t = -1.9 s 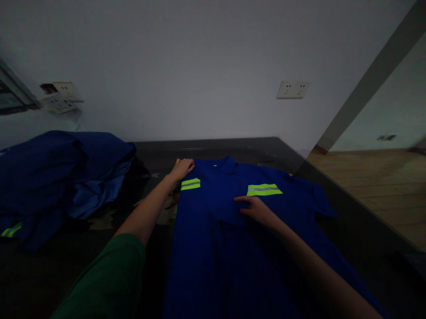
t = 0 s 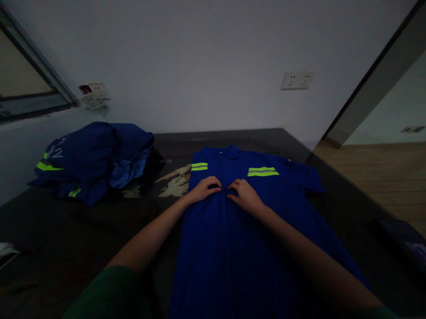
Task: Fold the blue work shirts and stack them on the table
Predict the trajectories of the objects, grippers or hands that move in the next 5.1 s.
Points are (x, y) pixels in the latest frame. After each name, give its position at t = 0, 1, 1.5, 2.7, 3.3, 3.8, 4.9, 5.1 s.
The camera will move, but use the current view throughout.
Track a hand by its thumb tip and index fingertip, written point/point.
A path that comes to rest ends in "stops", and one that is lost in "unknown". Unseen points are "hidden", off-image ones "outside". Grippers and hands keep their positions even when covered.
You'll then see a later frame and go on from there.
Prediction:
left hand: (221, 189)/(221, 189) (223, 191)/(222, 190) (223, 190)/(222, 191) (219, 188)/(219, 185) (221, 187)/(223, 177) (214, 172)/(211, 164) (207, 160)/(205, 155) (224, 160)/(221, 152)
right hand: (227, 194)/(226, 192) (227, 201)/(224, 191) (232, 198)/(230, 197) (225, 192)/(223, 190) (225, 207)/(220, 197) (228, 211)/(220, 199) (223, 209)/(219, 195) (224, 209)/(219, 195)

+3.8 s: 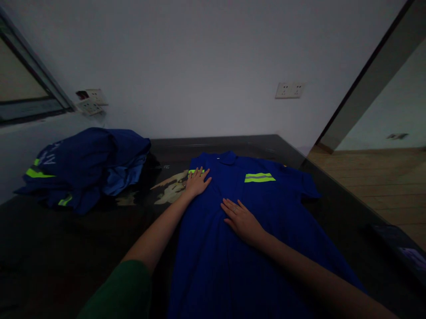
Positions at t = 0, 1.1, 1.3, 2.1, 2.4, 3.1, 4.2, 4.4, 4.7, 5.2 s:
blue work shirt with reflective stripes: (236, 228) (235, 229) (235, 230) (240, 213) stops
left hand: (211, 178)/(209, 170) (205, 166)/(202, 161) (221, 166)/(219, 158) (230, 153)/(228, 154) (231, 152)/(228, 151) (230, 152)/(232, 149) (230, 152)/(233, 152) (231, 153)/(233, 152) (231, 153)/(232, 151) (228, 154)/(228, 146)
right hand: (226, 219)/(218, 206) (221, 216)/(216, 202) (222, 217)/(217, 202) (297, 182)/(302, 186) (307, 187)/(308, 186) (303, 165)/(301, 165) (302, 169)/(302, 160) (297, 168)/(296, 164) (301, 173)/(304, 165) (285, 171)/(285, 164)

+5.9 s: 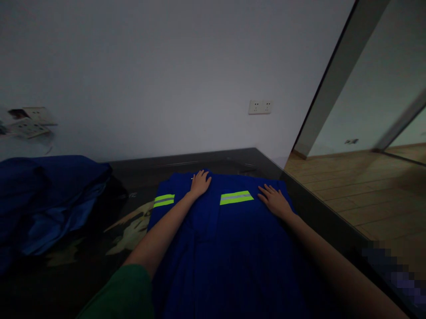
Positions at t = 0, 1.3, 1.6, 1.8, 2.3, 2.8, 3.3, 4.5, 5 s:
blue work shirt with reflective stripes: (220, 250) (213, 274) (217, 280) (217, 281) outside outside outside (194, 305) (194, 252)
left hand: (210, 179)/(208, 173) (252, 194)/(253, 186) (281, 209)/(281, 201) (273, 197)/(269, 194) (189, 188)/(178, 173) (169, 207)/(169, 192) (162, 227)/(165, 209) (195, 243)/(213, 221) (208, 172)/(206, 172)
right hand: (260, 195)/(260, 187) outside unknown

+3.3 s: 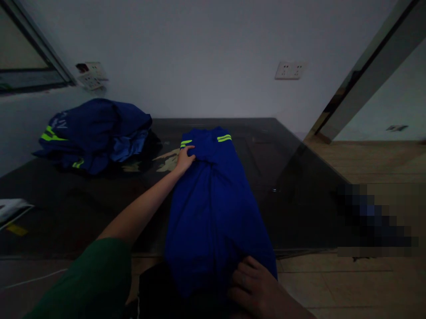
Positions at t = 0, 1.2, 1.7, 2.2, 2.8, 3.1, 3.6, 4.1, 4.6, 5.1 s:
blue work shirt with reflective stripes: (214, 199) (216, 189) (212, 183) (211, 180) (217, 173) (217, 176) (216, 177) (215, 190) (214, 191) (213, 188)
left hand: (193, 157)/(195, 147) (216, 167)/(230, 157) (228, 128)/(226, 130) (231, 131)/(230, 131) (234, 129)/(233, 126) (231, 131)/(229, 131) (220, 138)/(223, 135) (200, 153)/(207, 151) (201, 162)/(209, 155) (203, 160)/(209, 157)
right hand: (226, 311)/(233, 293) (276, 262)/(269, 246) unknown

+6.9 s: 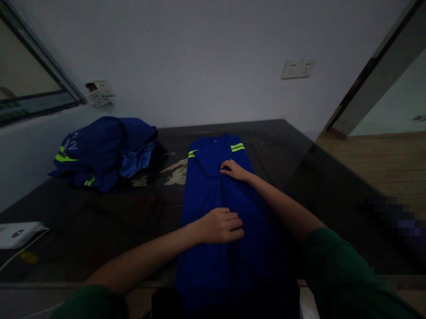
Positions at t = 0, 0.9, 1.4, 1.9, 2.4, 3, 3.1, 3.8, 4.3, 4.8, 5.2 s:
blue work shirt with reflective stripes: (225, 204) (225, 208) (224, 214) (225, 215) (224, 216) (225, 220) (227, 224) (228, 217) (227, 220) (229, 223) (224, 220)
left hand: (240, 229)/(235, 231) (239, 279)/(235, 287) (237, 308)/(229, 305) (247, 318)/outside (240, 316)/outside outside outside (235, 181)/(231, 170) (243, 185)/(242, 176) (257, 226)/(259, 210) (223, 291)/(263, 290)
right hand: (221, 171)/(221, 171) (220, 171)/(219, 170) (221, 171)/(220, 169) (221, 168)/(221, 168) (219, 171)/(219, 169) (223, 169)/(223, 165) (234, 175)/(231, 170) outside/(280, 311) outside/(283, 293) outside (259, 200)/(266, 204)

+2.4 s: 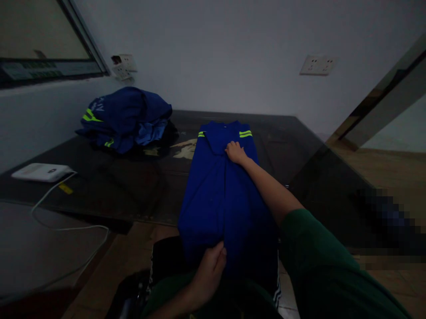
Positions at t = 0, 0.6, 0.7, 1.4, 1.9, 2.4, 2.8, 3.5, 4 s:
left hand: (229, 246)/(231, 261) (220, 264)/(212, 278) (227, 254)/(216, 270) (239, 160)/(236, 150) (246, 163)/(246, 156) (253, 193)/(257, 183) (216, 237)/(251, 235) (228, 256)/(260, 255) (230, 266)/(254, 265)
right hand: (225, 150)/(226, 149) (230, 146)/(230, 143) (240, 148)/(238, 146) (271, 268)/(262, 259) (274, 265)/(266, 247) (285, 259)/(287, 277) (259, 176)/(264, 181) (259, 170)/(261, 166) (222, 157)/(229, 148)

